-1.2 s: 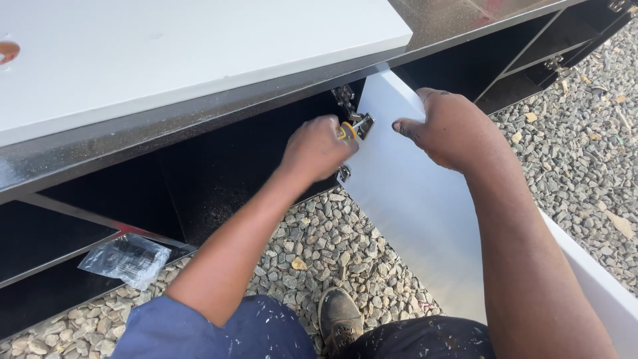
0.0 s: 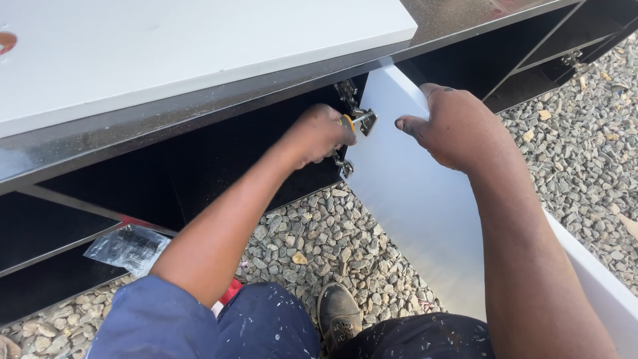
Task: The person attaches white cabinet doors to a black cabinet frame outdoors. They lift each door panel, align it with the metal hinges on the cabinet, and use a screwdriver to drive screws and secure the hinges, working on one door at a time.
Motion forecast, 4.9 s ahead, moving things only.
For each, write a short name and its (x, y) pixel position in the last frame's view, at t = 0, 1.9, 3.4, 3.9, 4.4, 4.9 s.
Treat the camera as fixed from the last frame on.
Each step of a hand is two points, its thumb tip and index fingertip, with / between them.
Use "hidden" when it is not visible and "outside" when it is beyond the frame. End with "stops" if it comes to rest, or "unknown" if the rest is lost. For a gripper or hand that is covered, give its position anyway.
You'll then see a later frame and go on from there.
yellow and grey stubby screwdriver: (348, 124) (187, 262) (184, 312) (177, 312) (191, 292) (220, 255)
small metal screw: hidden hidden hidden (201, 292) (212, 277) (228, 251)
left hand: (353, 140)/(346, 136) (198, 263)/(189, 276) (186, 324)/(186, 320) (188, 323)/(189, 318) (202, 300)/(203, 291) (216, 269)/(215, 259)
right hand: (403, 124)/(422, 102) (293, 211)/(291, 213) (211, 323)/(205, 323) (203, 296)/(198, 291) (212, 278)/(210, 274) (229, 250)/(227, 249)

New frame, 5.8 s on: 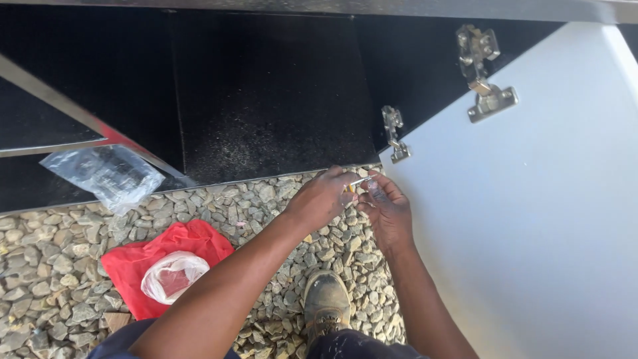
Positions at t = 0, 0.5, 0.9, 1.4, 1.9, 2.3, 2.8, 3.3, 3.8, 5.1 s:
yellow and grey stubby screwdriver: (351, 185) (373, 166) (369, 165) (370, 167) (362, 175) (399, 199) (396, 207) (400, 195) (401, 193) (379, 162)
small metal screw: (370, 177) (390, 158) (387, 159) (387, 160) (373, 148) (401, 175) (404, 177) (416, 161) (418, 156) (411, 147)
left hand: (354, 196)/(356, 181) (375, 175)/(376, 160) (372, 173)/(375, 158) (372, 174)/(378, 160) (372, 185)/(369, 175) (380, 178)/(378, 180) (395, 152)/(400, 167) (415, 147)/(419, 164) (417, 144)/(416, 162) (381, 153)/(373, 167)
right hand: (369, 186)/(370, 175) (438, 178)/(440, 160) (400, 193)/(405, 182) (373, 187)/(386, 183) (371, 193)/(372, 181) (389, 215)/(402, 198) (391, 218)/(398, 203) (394, 202)/(399, 191) (394, 199)/(400, 188) (377, 165)/(378, 162)

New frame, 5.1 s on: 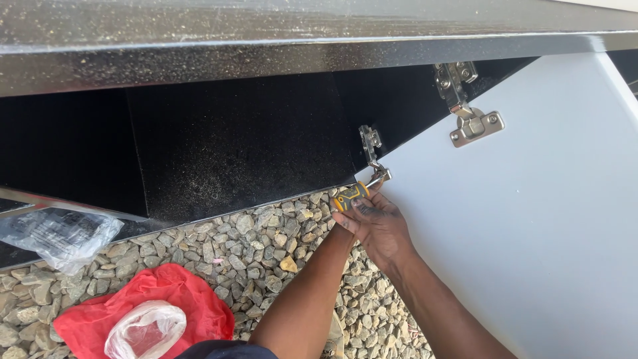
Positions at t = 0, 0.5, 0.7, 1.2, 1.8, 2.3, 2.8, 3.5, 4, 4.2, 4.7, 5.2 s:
yellow and grey stubby screwdriver: (353, 194) (353, 193) (353, 189) (354, 184) (357, 186) (356, 188) (358, 191) (360, 182) (357, 191) (366, 197) (359, 181) (359, 183)
left hand: (356, 176)/(349, 189) (343, 177)/(341, 189) (332, 180)/(331, 212) (353, 200)/(347, 176) (354, 199)/(355, 184) (359, 202)/(352, 183) (362, 200)/(349, 185) (353, 187)/(351, 182) (363, 178)/(356, 205) (381, 188)/(373, 205) (371, 172)/(369, 191) (365, 189)/(360, 175)
right hand: (351, 199)/(353, 193) (354, 186)/(358, 191) (358, 189)/(361, 177) (375, 179)/(359, 181) (371, 179)/(357, 184) (366, 183)/(355, 185) (366, 183)/(359, 185) (368, 184)/(361, 186) (374, 182)/(363, 182) (387, 195)/(369, 188) (386, 211)/(365, 200) (375, 206)/(356, 196)

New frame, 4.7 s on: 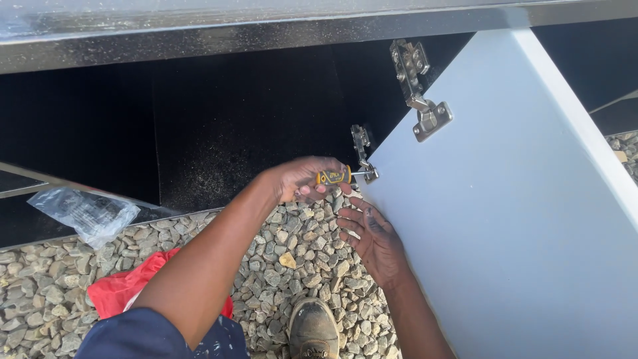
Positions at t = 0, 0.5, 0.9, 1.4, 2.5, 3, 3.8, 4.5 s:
left hand: (345, 168)/(346, 187) (347, 186)/(344, 172) (336, 181)/(337, 172) (339, 192)/(342, 175) (338, 191)/(339, 174) (332, 178)/(330, 185) (330, 183)/(330, 181) (337, 195)/(335, 185)
right hand: (367, 209)/(352, 198) (358, 204)/(345, 194) (366, 177)/(353, 180) (358, 176)/(352, 181) (348, 180)/(345, 172) (349, 179)/(345, 169) (349, 175)/(339, 174) (352, 173)/(339, 179)

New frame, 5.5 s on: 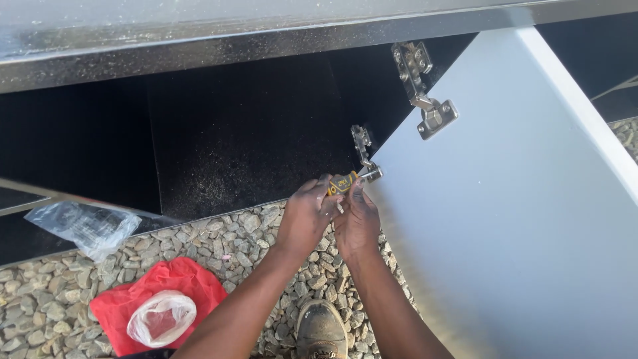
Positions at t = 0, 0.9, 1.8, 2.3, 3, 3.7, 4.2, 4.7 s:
left hand: (346, 194)/(338, 182) (349, 197)/(338, 178) (332, 173)/(334, 196) (337, 196)/(339, 199) (338, 200)/(340, 175) (336, 184)/(334, 181) (333, 178)/(334, 193) (333, 178)/(334, 192)

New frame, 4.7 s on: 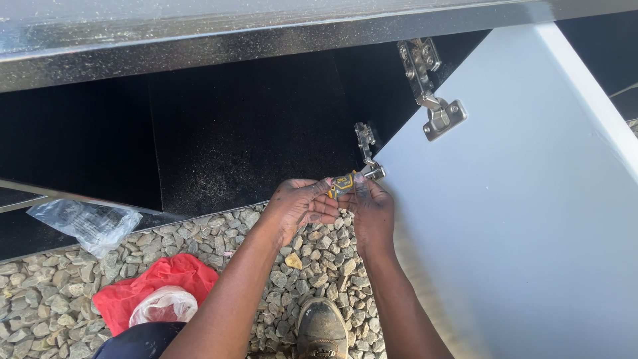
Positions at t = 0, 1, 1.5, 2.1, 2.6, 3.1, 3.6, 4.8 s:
yellow and grey stubby screwdriver: (344, 184) (347, 182) (344, 187) (344, 183) (331, 212) (314, 251) (290, 308) outside
left hand: (334, 179)/(335, 193) (341, 195)/(340, 174) (340, 179)/(335, 188) (344, 190)/(340, 205) (331, 190)/(338, 181) (324, 194)/(333, 182) (294, 335)/(294, 287) (123, 331)/(153, 316)
right hand: (358, 175)/(344, 183) (366, 181)/(346, 183) (358, 175)/(335, 173) (357, 183)/(338, 171) (270, 169)/(310, 183) (310, 165)/(315, 171) (300, 289)/(283, 301) outside

